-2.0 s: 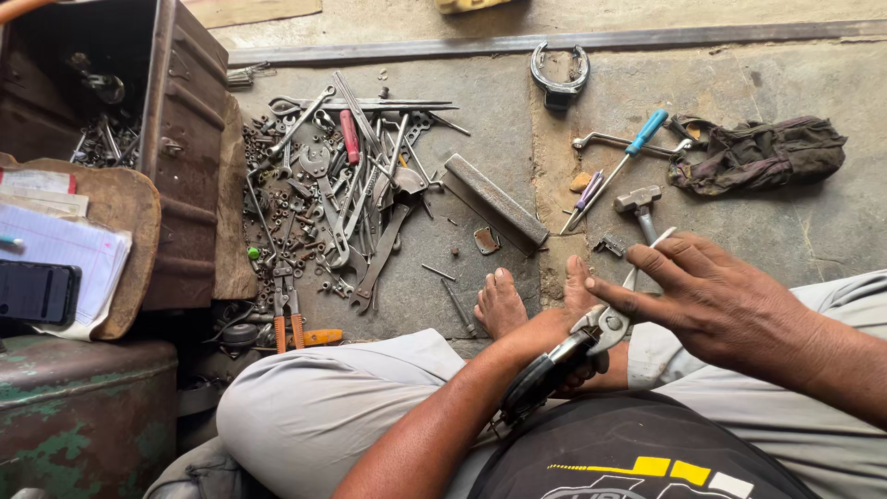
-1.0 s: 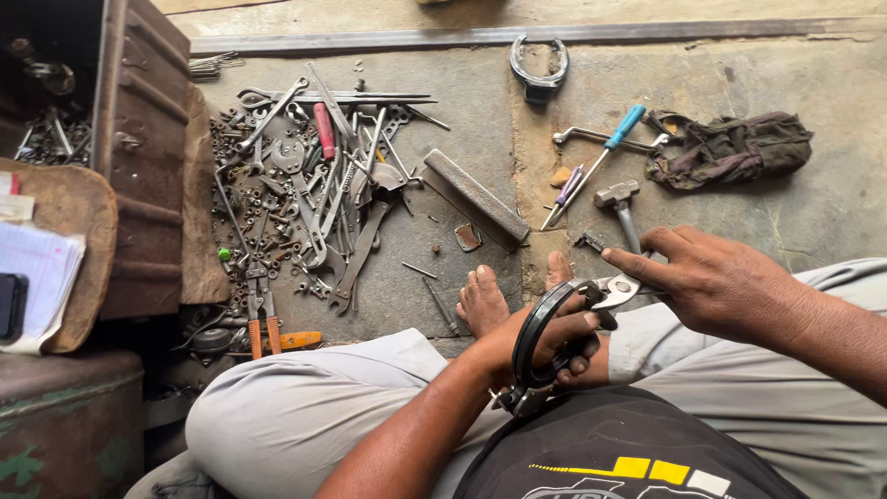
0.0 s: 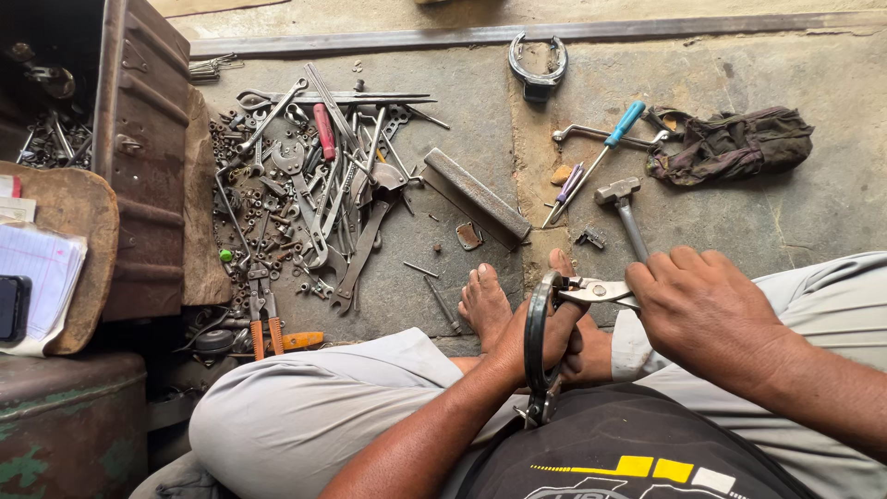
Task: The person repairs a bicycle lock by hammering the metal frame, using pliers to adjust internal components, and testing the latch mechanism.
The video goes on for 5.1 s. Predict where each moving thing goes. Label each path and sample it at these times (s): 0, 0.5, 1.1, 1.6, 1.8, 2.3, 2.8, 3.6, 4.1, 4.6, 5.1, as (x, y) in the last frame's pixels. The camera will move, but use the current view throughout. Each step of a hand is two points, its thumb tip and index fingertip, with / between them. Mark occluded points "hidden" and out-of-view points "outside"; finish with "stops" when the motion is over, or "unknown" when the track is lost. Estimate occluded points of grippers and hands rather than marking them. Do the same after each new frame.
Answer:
black ring-shaped bicycle lock: (541, 347) (536, 342) (544, 346) (549, 348) (548, 358) (553, 371) (555, 374) (553, 374) (551, 374) (569, 381) (572, 393)
silver slip-joint pliers: (617, 292) (610, 293) (608, 275) (613, 275) (614, 279) (604, 292) (607, 297) (650, 295) (648, 304) (664, 304) (661, 318)
left hand: (584, 293)/(577, 307) (583, 297)/(581, 269) (550, 263)/(620, 286) (583, 335)/(599, 316) (591, 328)/(598, 289) (588, 325)/(589, 314) (594, 332)/(591, 341) (621, 351)/(630, 295) (625, 353)/(649, 300) (617, 365)/(627, 359) (626, 384)/(643, 369)
right hand: (651, 302)/(649, 293) (643, 304)/(637, 288) (586, 311)/(590, 312) (586, 315)/(593, 308) (593, 319)/(591, 304) (587, 320)/(602, 309) (590, 323)/(603, 314) (697, 288)/(617, 253) (667, 304)/(655, 282) (681, 295)/(668, 280) (680, 303)/(629, 277)

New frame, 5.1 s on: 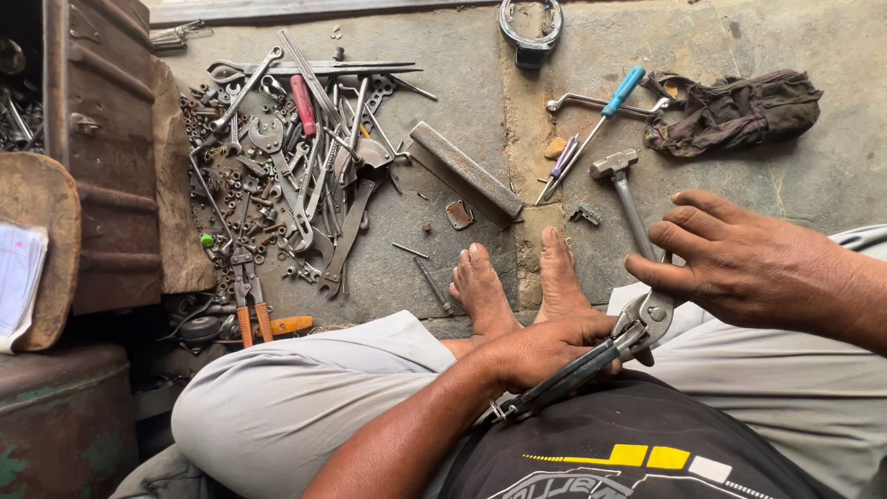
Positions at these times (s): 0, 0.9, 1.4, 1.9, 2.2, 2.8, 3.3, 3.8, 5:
black ring-shaped bicycle lock: (565, 378) (625, 404) (602, 408) (592, 300) (586, 288) (584, 301) (573, 345) (563, 375) (576, 391)
silver slip-joint pliers: (658, 302) (706, 312) (677, 305) (730, 172) (657, 284) (640, 292) (657, 258) (667, 373) (673, 386)
left hand: (621, 369)/(639, 353) (607, 337)/(624, 367) (609, 319)/(625, 350) (573, 284)/(579, 263) (575, 290)/(569, 276) (578, 304)/(591, 274) (562, 316)/(567, 292) (554, 318)/(570, 318) (584, 359)/(591, 344)
right hand: (678, 286)/(626, 260) (681, 291)/(712, 261) (668, 245)/(681, 246) (701, 209)/(703, 215) (627, 299)/(625, 263) (611, 304)/(623, 279) (657, 313)/(635, 261) (693, 402)/(657, 355) (682, 419)/(665, 420)

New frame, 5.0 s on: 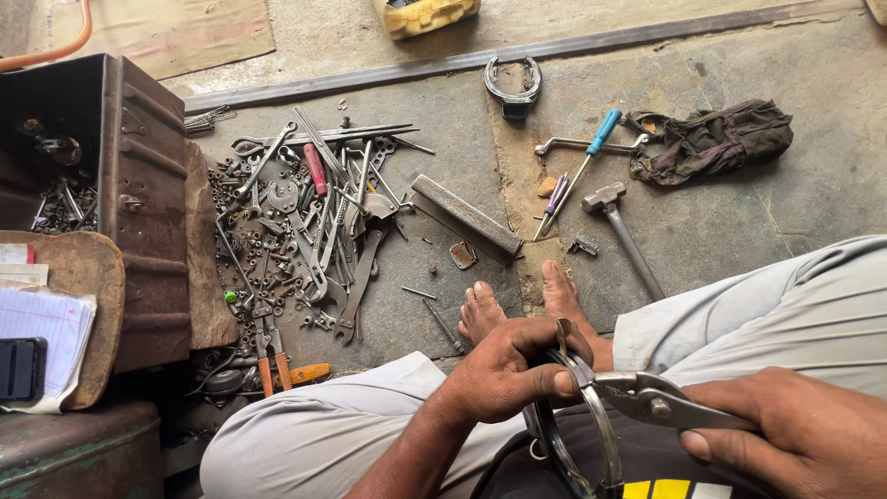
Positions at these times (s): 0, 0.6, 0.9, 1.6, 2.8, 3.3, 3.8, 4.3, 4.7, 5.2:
black ring-shaped bicycle lock: (574, 419) (576, 415) (572, 357) (570, 331) (561, 319) (572, 315) (586, 323) (568, 320) (565, 311) (559, 324)
silver slip-joint pliers: (675, 408) (684, 391) (692, 303) (648, 304) (652, 307) (701, 300) (718, 304) (704, 298) (694, 257) (614, 298)
left hand: (575, 386)/(586, 371) (575, 363)/(596, 357) (561, 326)/(554, 330) (563, 320)/(553, 306) (571, 331)/(558, 309) (555, 331)/(555, 306) (568, 343)/(565, 310) (574, 347)/(576, 319) (549, 335)/(542, 286) (560, 340)/(528, 271)
right hand: (686, 441)/(674, 444) (692, 431)/(678, 434) (699, 352)/(683, 326) (709, 310)/(631, 263) (688, 320)/(646, 268) (708, 303)/(689, 264) (727, 298)/(694, 266) (696, 307)/(679, 262) (707, 299)/(686, 247) (670, 297)/(585, 258)

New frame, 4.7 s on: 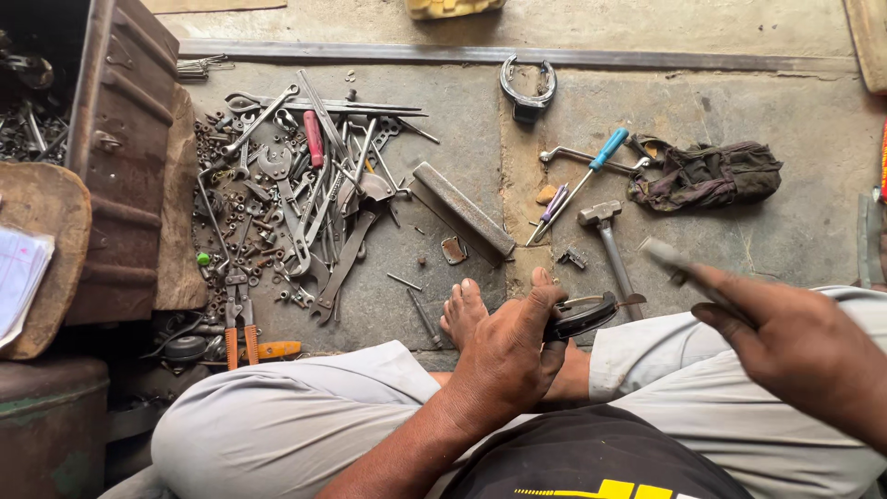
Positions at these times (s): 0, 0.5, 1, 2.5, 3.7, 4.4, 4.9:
black ring-shaped bicycle lock: (575, 317) (564, 329) (567, 336) (559, 339) (564, 332) (543, 292) (531, 294)
silver slip-joint pliers: (700, 281) (629, 311) (609, 330) (605, 322) (630, 305) (617, 292) (574, 291)
left hand: (554, 339)/(557, 289) (562, 345)/(542, 272) (565, 355)/(557, 295) (540, 355)/(532, 271) (551, 349)/(565, 295) (544, 315)/(532, 292) (542, 305)/(526, 283)
right hand: (707, 324)/(692, 271) (685, 317)/(606, 267) (658, 331)/(643, 282) (639, 302)/(631, 278) (666, 296)/(630, 266) (618, 330)/(628, 328) (591, 338)/(587, 308)

